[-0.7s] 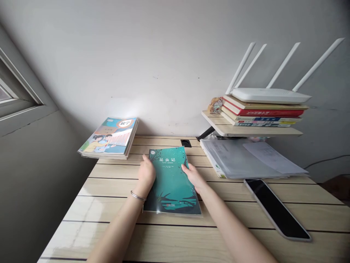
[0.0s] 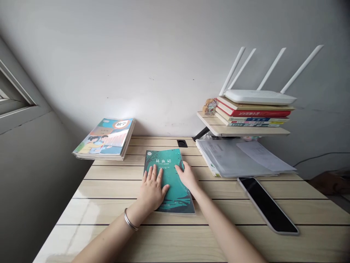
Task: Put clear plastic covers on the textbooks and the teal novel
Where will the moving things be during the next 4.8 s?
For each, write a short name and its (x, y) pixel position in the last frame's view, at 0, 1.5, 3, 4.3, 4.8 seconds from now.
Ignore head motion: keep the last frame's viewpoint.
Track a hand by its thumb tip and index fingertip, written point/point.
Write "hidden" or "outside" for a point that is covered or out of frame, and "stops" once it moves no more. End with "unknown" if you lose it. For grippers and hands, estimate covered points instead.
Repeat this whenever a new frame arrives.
teal novel: (167, 180) (163, 180) (166, 179) (162, 184) (158, 191)
clear plastic book cover: (167, 180) (163, 180) (168, 179) (166, 186) (159, 191)
left hand: (167, 185)/(162, 169) (164, 210)/(168, 197) (171, 199)/(167, 181) (178, 195)/(166, 183) (170, 206)/(170, 189)
right hand: (177, 165)/(178, 163) (179, 150)/(178, 145) (182, 164)/(185, 165) (179, 173)/(180, 173) (185, 197)/(182, 196)

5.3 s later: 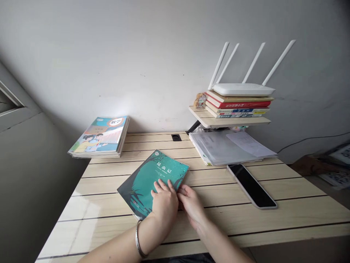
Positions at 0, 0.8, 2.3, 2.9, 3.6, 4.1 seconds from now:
teal novel: (154, 183) (153, 182) (166, 184) (164, 185) (169, 205) (169, 203)
clear plastic book cover: (155, 183) (154, 182) (152, 135) (155, 136) (160, 162) (156, 158)
left hand: (165, 195)/(169, 181) (166, 191)/(174, 175) (159, 209)/(163, 204) (133, 160)/(134, 157) (138, 165)/(129, 151) (134, 158)/(138, 154)
right hand: (173, 191)/(174, 185) (170, 189)/(174, 183) (167, 139)/(155, 138) (161, 148)/(160, 139) (163, 175)/(169, 183) (162, 174)/(168, 181)

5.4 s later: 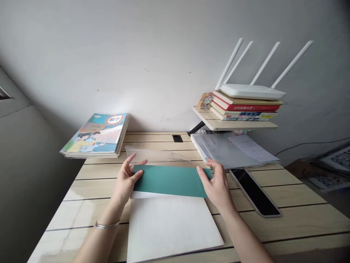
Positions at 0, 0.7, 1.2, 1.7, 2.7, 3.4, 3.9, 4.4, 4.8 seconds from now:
teal novel: (172, 207) (173, 201) stops
clear plastic book cover: (163, 157) (162, 154) (163, 153) (164, 152) stops
right hand: (200, 167)/(205, 164) (188, 163)/(191, 166) (196, 165)/(199, 170) (193, 163)/(196, 156) (194, 163)/(194, 163) (199, 164)/(196, 168) (197, 166)/(197, 170) stops

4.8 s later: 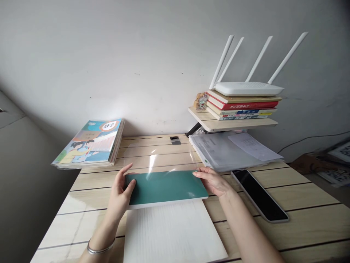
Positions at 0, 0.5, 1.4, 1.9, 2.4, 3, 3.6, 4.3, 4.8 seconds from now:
teal novel: (170, 209) (170, 209) (170, 207) (168, 204) (167, 203) (167, 202) (167, 201) stops
clear plastic book cover: (161, 156) (161, 156) (160, 155) (160, 153) (159, 151) stops
left hand: (135, 179)/(130, 164) (134, 178)/(129, 165) (138, 180)/(130, 165) (137, 176)/(129, 168) (139, 180)/(128, 165) (139, 177)/(129, 169) (129, 173)/(128, 181) (136, 176)/(125, 169) (140, 178)/(126, 167)
right hand: (194, 173)/(196, 175) (192, 170)/(201, 177) (189, 171)/(190, 175) (189, 174)/(189, 174) (189, 170)/(187, 171) (187, 172)/(187, 166) (190, 172)/(188, 164) (188, 168)/(190, 165) (189, 171)/(187, 163)

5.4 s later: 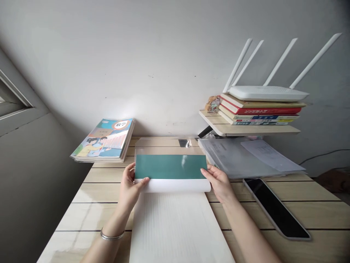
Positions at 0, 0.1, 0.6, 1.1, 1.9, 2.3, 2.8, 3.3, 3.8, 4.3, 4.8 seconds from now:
left hand: (148, 176)/(136, 164) (148, 177)/(136, 164) (147, 175)/(137, 165) (147, 175)/(137, 164) (144, 174)/(142, 170) (142, 171)/(141, 170) (147, 175)/(142, 171) (143, 171)/(140, 170) (146, 173)/(141, 169) (144, 170)/(141, 171) (146, 170)/(140, 166)
right hand: (201, 169)/(202, 171) (201, 169)/(207, 174) (200, 172)/(198, 169) (196, 173)/(196, 167) (199, 172)/(196, 167) (198, 170)/(195, 167) (198, 172)/(197, 169) (194, 176)/(195, 164) (192, 177)/(196, 165) (195, 169)/(198, 171) (190, 166)/(193, 165)

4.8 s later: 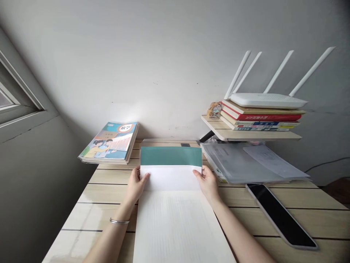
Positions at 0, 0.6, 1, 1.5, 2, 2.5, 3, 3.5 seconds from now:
teal novel: (173, 196) (174, 202) stops
clear plastic book cover: (171, 152) (167, 161) stops
left hand: (149, 172)/(144, 168) (163, 180)/(164, 173) (167, 184)/(163, 172) (166, 180)/(158, 169) (164, 177)/(161, 167) (168, 187)/(168, 177) (140, 215)/(135, 209) (148, 210)/(139, 215)
right hand: (193, 169)/(195, 169) (189, 170)/(187, 166) (176, 178)/(175, 171) (172, 185)/(172, 174) (172, 184)/(172, 174) (188, 191)/(186, 175) unknown

